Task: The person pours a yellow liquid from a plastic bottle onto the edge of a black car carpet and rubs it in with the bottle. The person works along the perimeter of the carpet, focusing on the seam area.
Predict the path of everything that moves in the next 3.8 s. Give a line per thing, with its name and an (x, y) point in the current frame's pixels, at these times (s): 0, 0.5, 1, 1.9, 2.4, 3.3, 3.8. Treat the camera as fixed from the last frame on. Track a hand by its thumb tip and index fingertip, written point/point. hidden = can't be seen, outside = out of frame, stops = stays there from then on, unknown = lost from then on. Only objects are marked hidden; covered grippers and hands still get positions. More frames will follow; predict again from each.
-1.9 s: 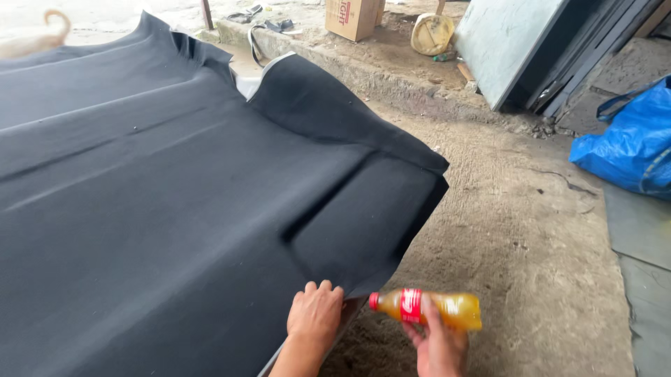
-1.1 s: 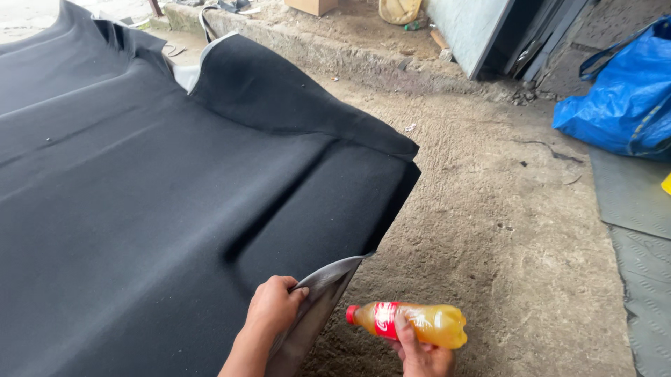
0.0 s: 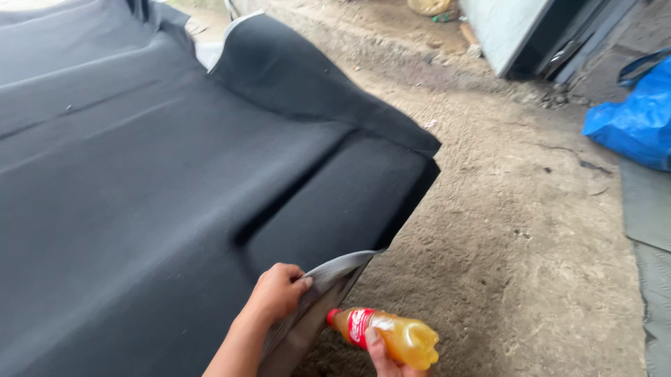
plastic Coca-Cola bottle of yellow liquid: (385, 334) (386, 325) (386, 311) (397, 267) (381, 282) (346, 273) (345, 286)
black car carpet: (176, 176) (195, 177) (172, 176) (163, 174) (162, 174) (142, 188) (142, 188)
left hand: (309, 280)/(305, 279) (309, 284)/(304, 286) (307, 281)/(302, 281) (290, 290)/(282, 293) (283, 288)/(282, 290) stops
right hand: (370, 327)/(391, 315) (374, 320)/(393, 305) (381, 324)/(393, 302) (380, 274)/(381, 268) (364, 292)/(368, 279) (325, 290)/(334, 275) (318, 306)/(332, 288)

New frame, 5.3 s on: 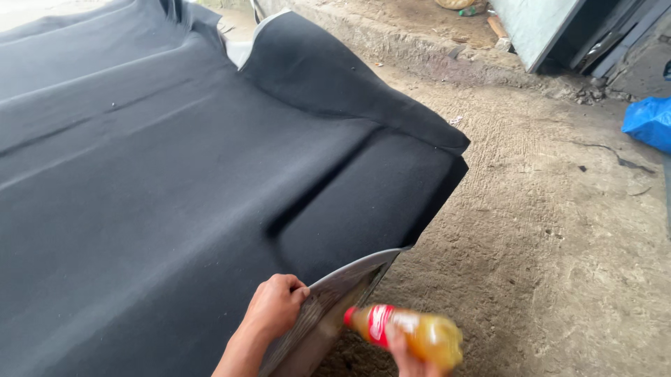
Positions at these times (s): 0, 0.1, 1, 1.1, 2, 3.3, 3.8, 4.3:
plastic Coca-Cola bottle of yellow liquid: (405, 332) (403, 335) (395, 286) (417, 269) (349, 304) (390, 291) (382, 296) (350, 343)
black car carpet: (194, 175) (205, 173) (202, 167) (202, 167) (193, 175) (183, 184) (180, 192) (171, 199)
left hand: (305, 292)/(304, 297) (308, 292)/(305, 296) (300, 292)/(297, 297) (300, 293)/(297, 299) (282, 314)/(279, 318) (278, 312)/(281, 314) (281, 309)/(283, 311) (286, 306)/(288, 305)
right hand: (395, 312)/(406, 302) (392, 320)/(406, 305) (385, 284)/(392, 274) (394, 273)/(395, 267) (332, 305)/(341, 290) (374, 287)/(380, 278) (357, 303)/(359, 294) (324, 346)/(333, 327)

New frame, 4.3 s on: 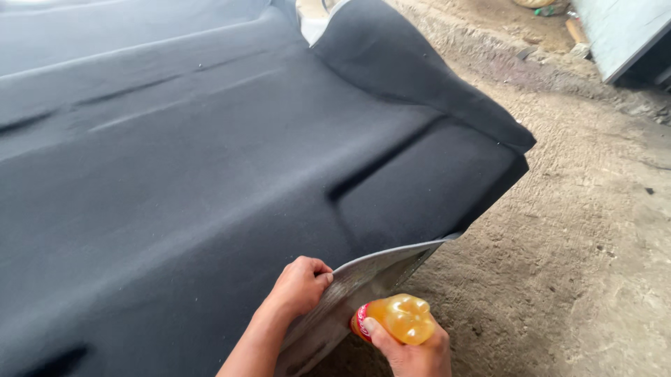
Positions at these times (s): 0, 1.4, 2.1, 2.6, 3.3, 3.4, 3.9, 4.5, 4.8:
plastic Coca-Cola bottle of yellow liquid: (394, 319) (417, 331) (447, 323) (404, 357) (412, 336) (338, 373) (346, 342) (352, 344) (361, 333)
black car carpet: (243, 159) (267, 144) (256, 156) (267, 151) (235, 166) (233, 169) (218, 175) (217, 170) (210, 177)
left hand: (331, 276)/(332, 276) (329, 307)/(340, 301) (293, 305)/(301, 301) (286, 326)/(313, 298) (269, 335)/(286, 303) (267, 339)/(285, 307) (269, 333)/(284, 306) (261, 331)/(280, 305) (262, 332)/(280, 302)
right hand: (369, 317)/(379, 302) (403, 329)/(419, 318) (420, 325)/(435, 311) (394, 349)/(414, 335) (359, 342)/(367, 325) (342, 348)/(349, 331) (330, 348)/(343, 321) (329, 347)/(346, 318) (340, 336)/(356, 309)

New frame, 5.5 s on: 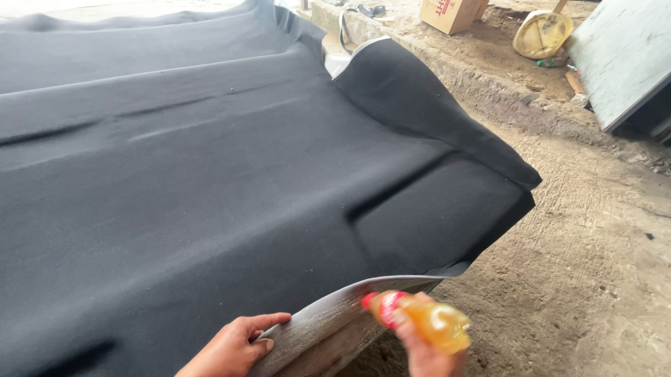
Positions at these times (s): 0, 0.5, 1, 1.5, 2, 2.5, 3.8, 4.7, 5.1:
plastic Coca-Cola bottle of yellow liquid: (419, 318) (377, 323) (366, 318) (372, 314) (362, 338) (329, 355) (361, 346) (380, 349) outside
black car carpet: (250, 182) (244, 176) (250, 177) (243, 177) (249, 178) (224, 184) (200, 195) stops
left hand: (274, 342)/(287, 319) (268, 347)/(286, 314) (272, 353)/(284, 308) (273, 357)/(279, 325) (272, 359)/(272, 345) outside/(242, 371) (225, 362)/(226, 364) (221, 348)/(223, 352) (224, 349)/(227, 347)
right hand: (403, 318)/(415, 302) (360, 328)/(374, 308) (343, 322)/(358, 301) (350, 317)/(362, 295) (354, 334)/(371, 315) (305, 360)/(321, 334) (332, 354)/(348, 330) (359, 344)/(375, 329) outside

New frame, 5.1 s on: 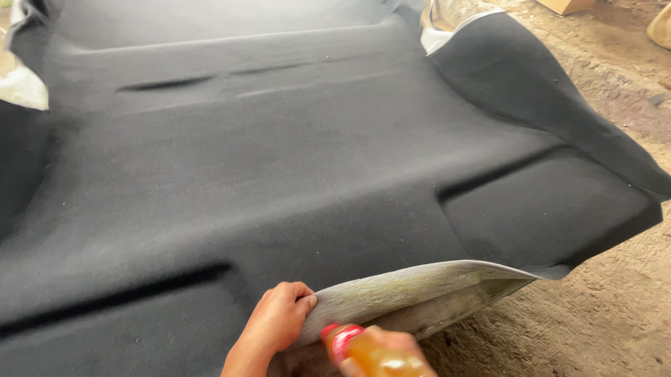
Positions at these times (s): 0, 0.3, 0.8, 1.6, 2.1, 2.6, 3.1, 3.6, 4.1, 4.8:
plastic Coca-Cola bottle of yellow liquid: (372, 354) (420, 334) (427, 322) (448, 358) (460, 370) (430, 375) (452, 374) outside outside outside
black car carpet: (299, 152) (296, 153) (296, 150) (297, 154) (297, 153) (303, 154) (320, 155) (309, 154) (268, 162) (261, 176)
left hand: (314, 297)/(313, 297) (314, 297)/(313, 299) (312, 297)/(312, 302) (318, 298)/(319, 300) (317, 299)/(316, 302) (319, 300)/(318, 304) (323, 301)/(320, 309) (318, 299)/(316, 304) (299, 348)/(300, 338) (290, 318)/(280, 322)
right hand: (344, 357)/(350, 348) (393, 336)/(408, 318) (394, 325)/(405, 314) (422, 335)/(437, 314) (434, 353)/(444, 335) (433, 367)/(440, 347) (450, 366)/(456, 348) (417, 374)/(418, 355) (395, 376)/(391, 364) outside

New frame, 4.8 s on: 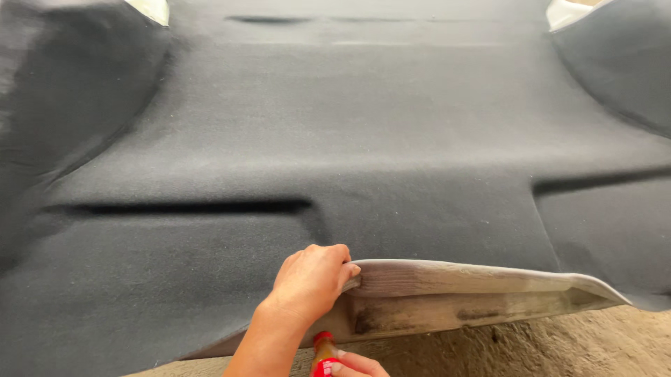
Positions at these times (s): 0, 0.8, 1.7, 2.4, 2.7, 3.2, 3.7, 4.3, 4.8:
plastic Coca-Cola bottle of yellow liquid: (326, 360) (339, 341) (325, 327) (370, 329) (333, 319) (354, 314) (425, 311) (395, 268) (406, 264)
left hand: (356, 268)/(343, 269) (336, 263)/(334, 265) (330, 263)/(330, 265) (329, 257)/(330, 260) (328, 256)/(327, 260) (331, 259)/(329, 263) (326, 258)/(326, 262) (331, 257)/(331, 260) (332, 258)/(331, 261)
right hand: outside/(342, 366) (339, 332)/(338, 302) (326, 339)/(321, 331) (368, 352)/(368, 336) (339, 343)/(330, 334) (364, 332)/(359, 319) (394, 304)/(413, 281) (371, 268)/(385, 248) (381, 265)/(393, 244)

